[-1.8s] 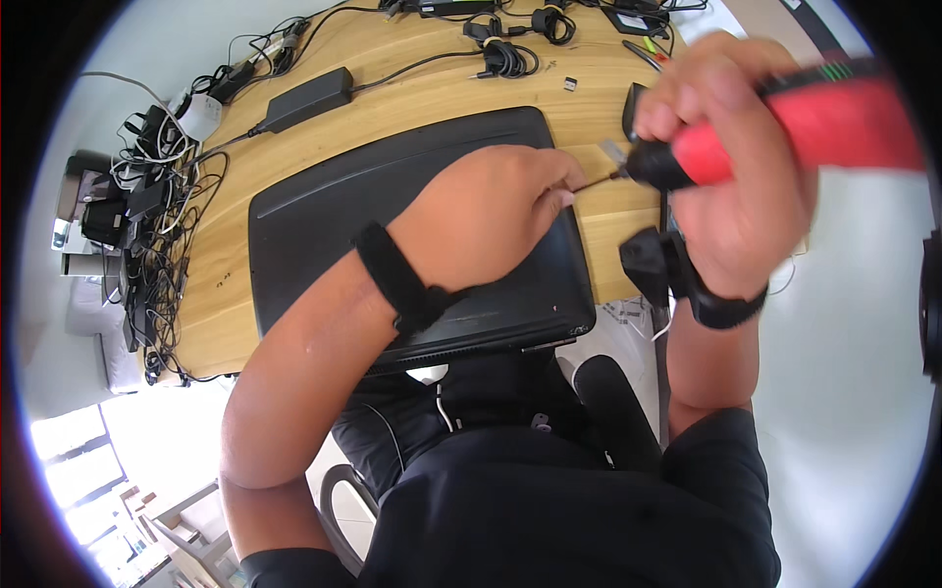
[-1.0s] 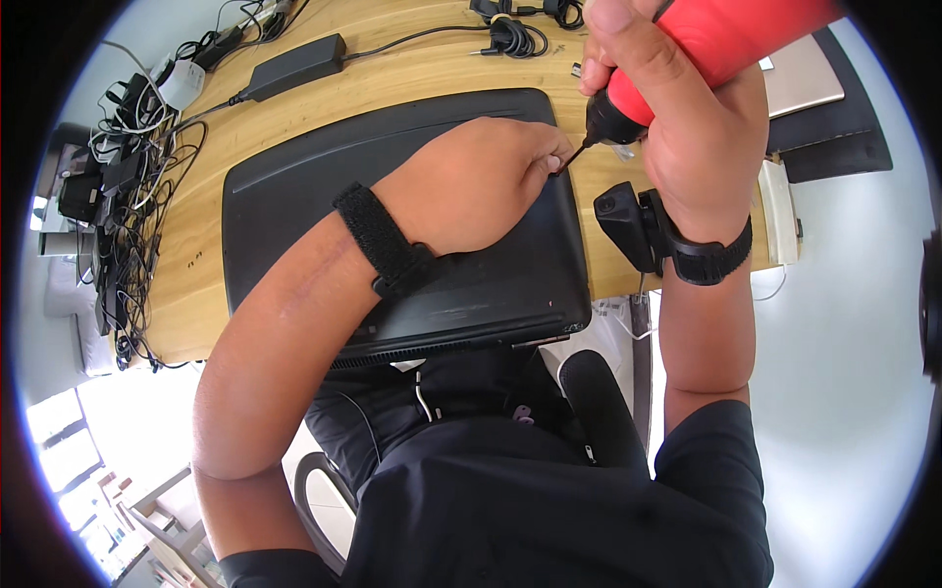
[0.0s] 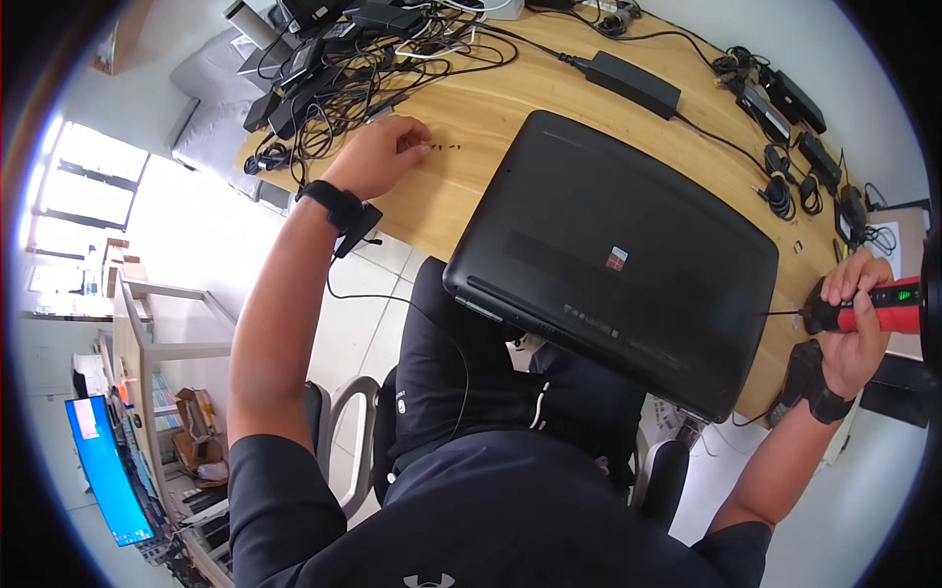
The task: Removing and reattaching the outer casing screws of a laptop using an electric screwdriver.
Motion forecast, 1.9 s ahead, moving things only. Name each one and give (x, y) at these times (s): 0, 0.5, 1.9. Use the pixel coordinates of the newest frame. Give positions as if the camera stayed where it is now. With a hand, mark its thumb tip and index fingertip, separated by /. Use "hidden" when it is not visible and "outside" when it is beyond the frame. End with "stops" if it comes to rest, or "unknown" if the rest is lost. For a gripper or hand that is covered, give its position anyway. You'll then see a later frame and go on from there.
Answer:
red and black electric screwdriver: (868, 309) (920, 253) (566, 16)
tiny black screw: (431, 146) hidden (563, 101)
left hand: (424, 149)/(420, 141) (425, 133)/(421, 133) (552, 99)/(531, 86)

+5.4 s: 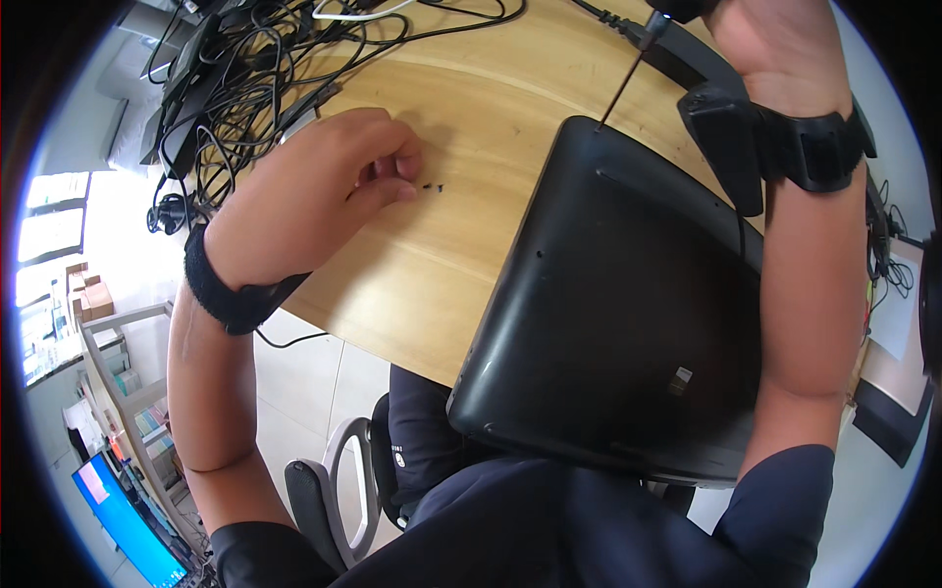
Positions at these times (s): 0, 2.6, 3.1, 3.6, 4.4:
red and black electric screwdriver: (665, 13) hidden hidden (818, 143) hidden
tiny black screw: hidden (672, 175) (680, 181) (770, 232) hidden
left hand: (395, 186)/(398, 172) (705, 189)/(689, 182) (712, 178)/(686, 174) (656, 126)/(645, 115) (412, 194)/(404, 181)

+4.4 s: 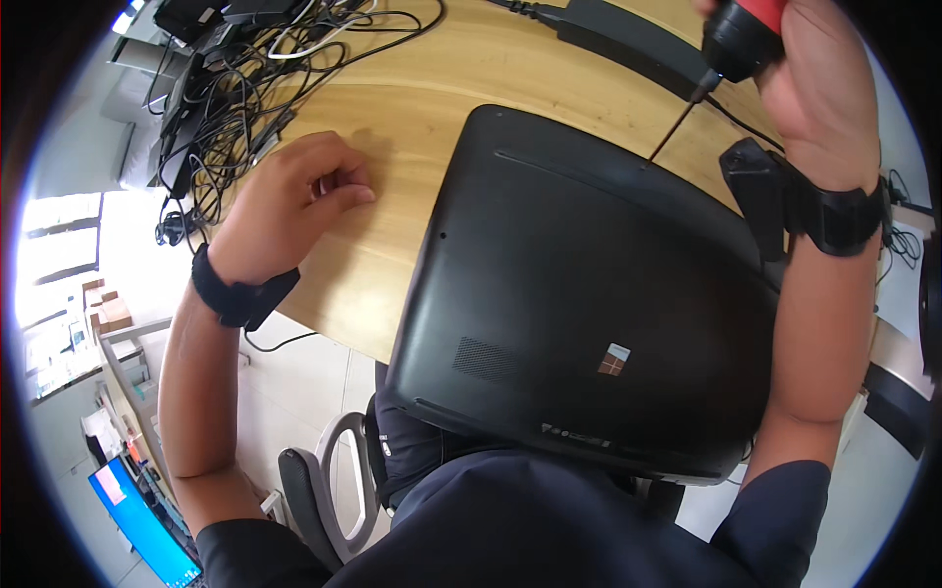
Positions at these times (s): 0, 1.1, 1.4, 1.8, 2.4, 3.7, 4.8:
red and black electric screwdriver: hidden (870, 96) hidden (905, 182) hidden (894, 160) hidden
tiny black screw: hidden hidden hidden (652, 124) (770, 158) (803, 250) hidden
left hand: (361, 197)/(355, 186) (375, 191)/(371, 178) (358, 173)/(357, 161) (663, 117)/(645, 129) (770, 150)/(759, 162) (750, 222)/(734, 206) (656, 145)/(666, 139)

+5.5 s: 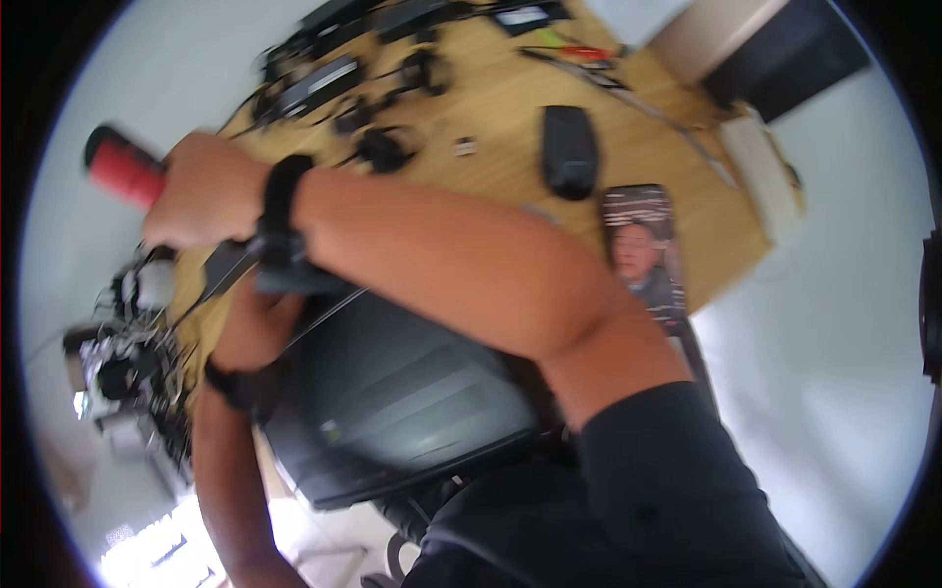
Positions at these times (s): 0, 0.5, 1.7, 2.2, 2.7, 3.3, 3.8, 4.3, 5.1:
red and black electric screwdriver: (132, 173) (166, 175) (91, 149) (147, 165) (283, 197) (363, 181) (376, 177) (379, 177) (386, 174)
left hand: (300, 288)/(303, 273) (267, 294)/(281, 275) (266, 295)/(272, 293) (278, 281)/(282, 276) (341, 233)/(340, 223) (408, 206)/(399, 198) stops
right hand: (162, 238)/(189, 218) (161, 236)/(183, 222) (95, 240)/(118, 202) (67, 188)/(97, 190) (104, 134)/(122, 123) (161, 109)/(182, 94) (205, 89)/(231, 69) (220, 71)/(253, 50) (232, 79)/(262, 65)

